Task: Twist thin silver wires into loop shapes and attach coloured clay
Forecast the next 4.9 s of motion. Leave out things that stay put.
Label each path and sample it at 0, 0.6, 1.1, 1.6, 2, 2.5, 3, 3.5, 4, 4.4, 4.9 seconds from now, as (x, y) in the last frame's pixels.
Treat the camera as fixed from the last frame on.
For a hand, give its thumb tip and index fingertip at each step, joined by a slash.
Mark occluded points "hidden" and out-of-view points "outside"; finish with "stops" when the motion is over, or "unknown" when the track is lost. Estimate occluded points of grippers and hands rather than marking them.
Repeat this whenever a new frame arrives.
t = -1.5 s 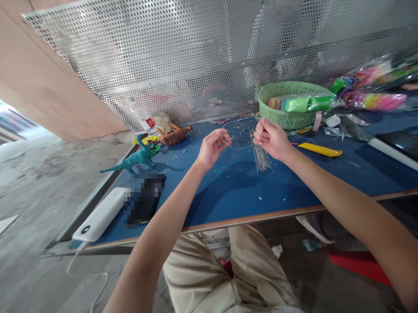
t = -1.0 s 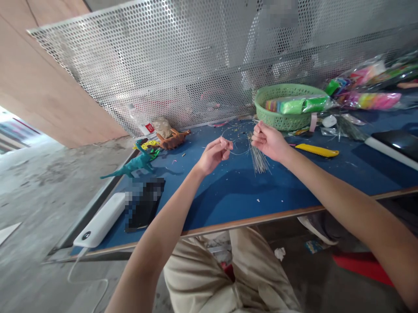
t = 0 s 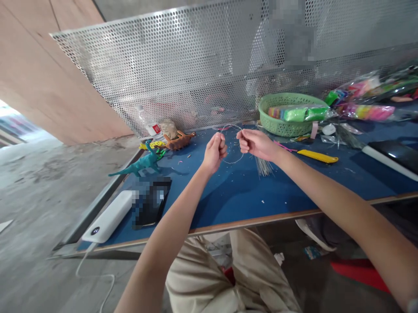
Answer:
thin silver wire loop: (232, 143) (238, 152) (240, 154) (239, 146) (236, 145) (234, 140) (232, 140) (241, 154) (230, 156) stops
left hand: (221, 132)/(223, 141) (229, 134)/(232, 143) (232, 137)/(234, 142) (225, 134)/(228, 139) (226, 133)/(226, 141) (214, 129)/(221, 139) (218, 135)/(228, 139) (232, 144)/(235, 150) (219, 146)/(219, 155) (217, 146)/(217, 155) (215, 145)/(216, 155)
right hand: (240, 130)/(238, 137) (241, 137)/(241, 144) (242, 138)/(239, 143) (242, 136)/(238, 140) (247, 132)/(248, 141) (244, 138)/(242, 126) (240, 149)/(243, 124) (240, 146)/(231, 143) (241, 150)/(235, 152) (238, 152)/(233, 156) (240, 154)/(237, 155)

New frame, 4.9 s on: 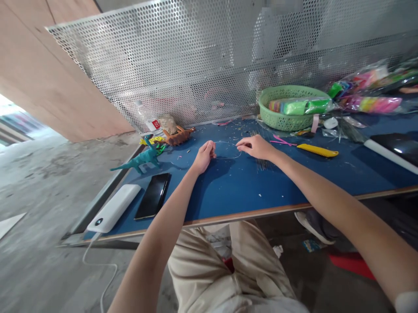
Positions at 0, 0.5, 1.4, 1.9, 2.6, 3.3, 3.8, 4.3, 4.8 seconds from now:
left hand: (213, 140)/(214, 150) (214, 141)/(213, 151) (217, 143)/(216, 153) (213, 139)/(214, 148) (225, 154)/(221, 143) (233, 160)/(232, 149) (231, 158)/(230, 151) stops
right hand: (239, 149)/(235, 149) (241, 149)/(238, 154) (244, 154)/(245, 158) (243, 155)/(239, 147) (241, 159)/(236, 139) (238, 154)/(235, 152) (238, 156)/(239, 154) stops

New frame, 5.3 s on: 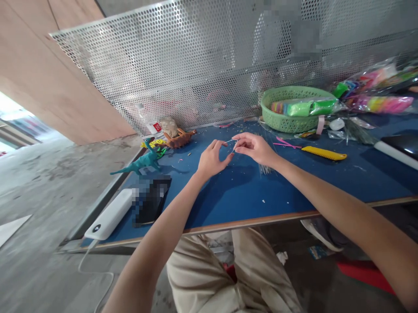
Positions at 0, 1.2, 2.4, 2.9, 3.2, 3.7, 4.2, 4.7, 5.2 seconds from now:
thin silver wire loop: (231, 151) (237, 151) (234, 152) (237, 153) (232, 152) (241, 164) (240, 159) (237, 158) (238, 165)
left hand: (232, 154)/(228, 146) (238, 157)/(236, 152) (233, 145)/(236, 154) (230, 143)/(229, 153) (225, 141)/(224, 151) (233, 150)/(233, 151) (228, 149)/(232, 149) (228, 140)/(233, 144) (234, 142)/(236, 150)
right hand: (236, 150)/(232, 140) (241, 142)/(238, 140) (241, 140)/(238, 146) (238, 143)/(235, 145) (240, 142)/(239, 145) (237, 147)/(232, 148) (238, 147)/(231, 148) (239, 139)/(238, 148) (240, 140)/(247, 150)

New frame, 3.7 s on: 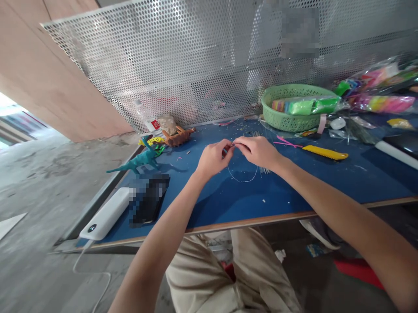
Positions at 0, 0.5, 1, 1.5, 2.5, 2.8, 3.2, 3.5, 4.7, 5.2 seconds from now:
thin silver wire loop: (242, 163) (240, 158) (238, 157) (239, 164) (229, 147) (233, 145) (233, 147) (231, 146) (233, 149) (232, 150)
left hand: (234, 149)/(233, 150) (228, 147)/(232, 148) (228, 139)/(233, 143) (235, 141)/(236, 148) (223, 141)/(222, 135) (228, 155)/(229, 148) (234, 157)/(232, 159) (232, 155)/(230, 156) (231, 161)/(229, 140) (217, 139)/(220, 148)
right hand: (238, 146)/(232, 146) (239, 146)/(231, 146) (240, 137)/(239, 147) (241, 139)/(248, 149) (239, 137)/(238, 144) (242, 139)/(243, 145) (241, 141)/(241, 147) (242, 142)/(242, 148) (243, 143)/(240, 145) (246, 148)/(247, 151)

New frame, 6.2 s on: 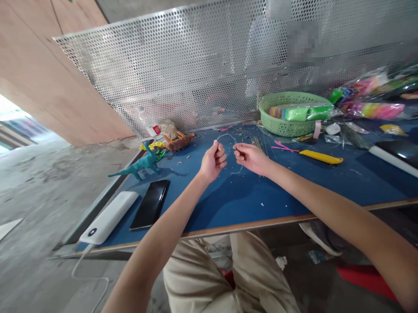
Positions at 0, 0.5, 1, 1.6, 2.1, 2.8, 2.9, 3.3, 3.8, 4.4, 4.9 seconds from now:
thin silver wire loop: (229, 154) (228, 155) (229, 157) (235, 158) (238, 146) (223, 142) (224, 143) (225, 140) (203, 137) (205, 145) (205, 140)
straight thin silver wire: hidden hidden hidden hidden hidden hidden hidden (272, 157) (246, 133) (235, 150) (239, 152)
left hand: (217, 139)/(218, 151) (218, 140)/(222, 149) (221, 140)/(226, 148) (226, 151)/(228, 146) (235, 165)/(236, 163) (230, 157)/(228, 154) (230, 159)/(228, 155) (231, 158)/(228, 155) (217, 146)/(217, 144) (211, 145)/(214, 146) (217, 147)/(221, 149)
right hand: (235, 147)/(235, 150) (233, 146)/(234, 151) (236, 145)/(234, 148) (240, 143)/(238, 144) (247, 132)/(246, 133) (261, 142)/(265, 143) (260, 147)/(269, 150) (268, 145)/(273, 150) (251, 140)/(252, 139) (243, 155)/(245, 158) (244, 157)/(246, 159)

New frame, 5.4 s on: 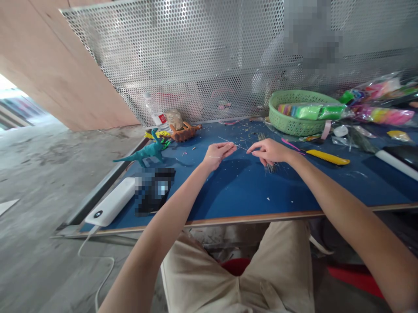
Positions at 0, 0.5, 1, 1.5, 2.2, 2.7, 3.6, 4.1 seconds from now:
thin silver wire loop: (216, 149) (217, 144) (226, 125) (237, 121) (235, 116) (234, 119) (238, 133) (241, 135)
straight thin silver wire: (246, 150) (246, 159) (254, 173) (246, 172) (245, 167) (245, 170) (254, 168) (258, 171)
left hand: (233, 144)/(234, 145) (230, 141)/(231, 142) (243, 143)/(243, 146) (244, 144)/(245, 144) (243, 140)/(242, 141) (243, 141)/(242, 131) (242, 148)/(250, 138) (244, 148)/(250, 140)
right hand: (252, 156)/(247, 155) (247, 163)/(249, 170) (244, 142)/(247, 148) (245, 139)/(245, 148) (244, 141)/(243, 144) (245, 140)/(244, 145) (245, 140)/(249, 145) (247, 145)/(247, 144)

